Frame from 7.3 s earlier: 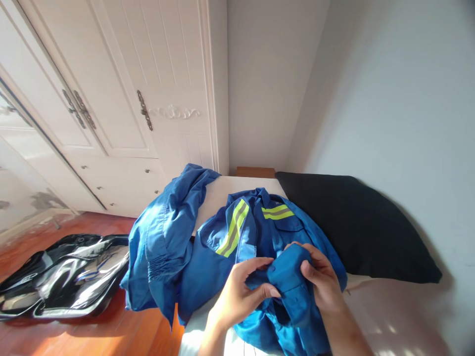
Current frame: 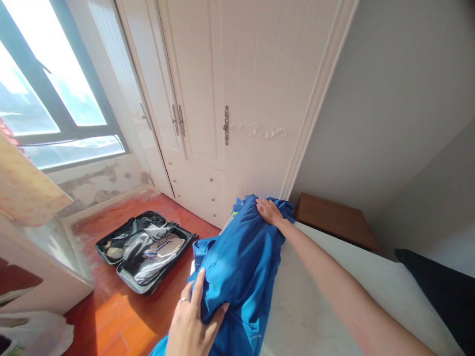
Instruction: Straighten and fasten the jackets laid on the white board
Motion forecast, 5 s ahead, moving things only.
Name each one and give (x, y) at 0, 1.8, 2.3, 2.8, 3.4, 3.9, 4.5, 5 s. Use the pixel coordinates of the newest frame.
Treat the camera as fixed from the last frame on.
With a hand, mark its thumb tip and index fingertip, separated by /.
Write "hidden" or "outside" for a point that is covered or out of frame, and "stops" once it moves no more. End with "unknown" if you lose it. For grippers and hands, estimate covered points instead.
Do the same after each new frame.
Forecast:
black jacket with white stripes: (445, 297) (445, 297) (445, 297) (445, 297) (445, 297) outside hidden outside
right hand: (254, 207)/(255, 201) outside outside outside outside unknown

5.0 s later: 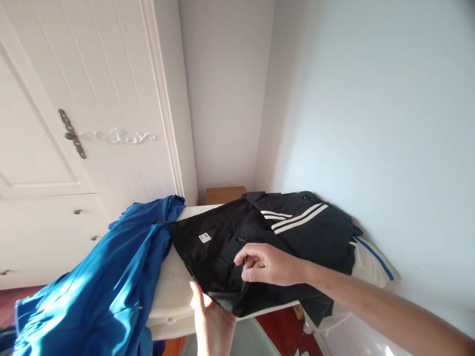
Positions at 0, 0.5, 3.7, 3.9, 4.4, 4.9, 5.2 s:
black jacket with white stripes: (267, 252) (263, 253) (240, 264) (244, 268) (246, 252) (246, 269) (247, 269)
left hand: (205, 275)/(224, 268) (227, 280)/(226, 277) unknown
right hand: (243, 277)/(237, 265) (325, 236)/(300, 217) (243, 200)/(243, 184) (240, 226)/(246, 206) (301, 152)/(306, 146) (313, 207)/(324, 205) (271, 200)/(271, 204)

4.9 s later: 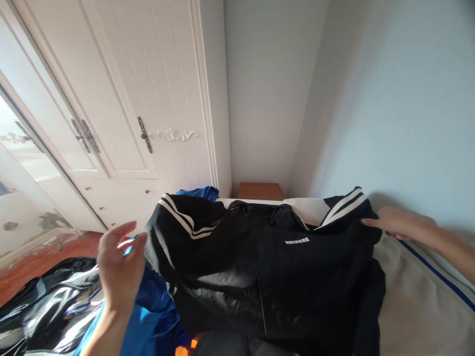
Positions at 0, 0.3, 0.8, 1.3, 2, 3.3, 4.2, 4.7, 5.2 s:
black jacket with white stripes: (267, 267) (265, 267) (258, 261) (255, 261) (255, 262) (256, 259) (257, 259) (257, 271) (256, 280)
left hand: (143, 230)/(136, 223) (234, 214)/(234, 206) (248, 210)/(248, 203) (251, 211)/(250, 209) (257, 213)/(257, 211) (253, 203)/(248, 211) (243, 197)/(247, 202) unknown
right hand: (362, 218)/(380, 219) (302, 203)/(302, 207) (248, 211)/(256, 209) (256, 208)/(256, 206) (254, 204)/(255, 207) (259, 201)/(259, 204) (256, 206)/(258, 204) (258, 216)/(260, 205) (280, 340)/(269, 322)

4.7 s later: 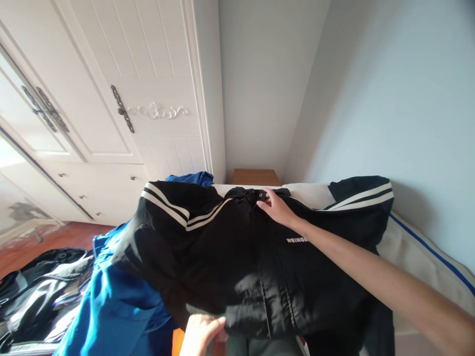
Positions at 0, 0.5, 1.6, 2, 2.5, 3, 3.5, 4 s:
black jacket with white stripes: (256, 257) (259, 268) (255, 261) (261, 267) (261, 265) (258, 262) stops
right hand: (259, 202)/(260, 190) (285, 327)/(273, 311) (266, 218)/(268, 227) (264, 216)/(270, 229) (264, 214)/(268, 229) (260, 214)/(262, 224) (261, 211)/(259, 221) (270, 207)/(267, 218)

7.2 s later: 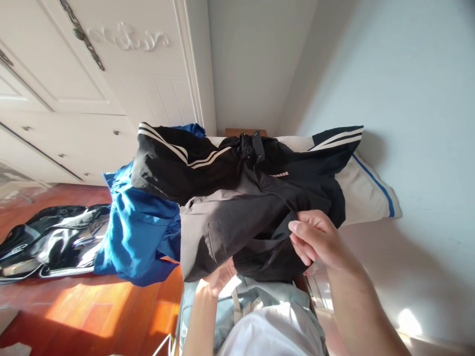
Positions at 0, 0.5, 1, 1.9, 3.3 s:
black jacket with white stripes: (245, 198) (244, 203) (251, 207) (251, 205) (255, 207)
left hand: (229, 249)/(243, 253) (249, 278)/(263, 274) unknown
right hand: (283, 223)/(296, 244) (278, 305)/(285, 288) (292, 294)/(284, 276) (297, 270)/(283, 273) (349, 284)/(338, 300)

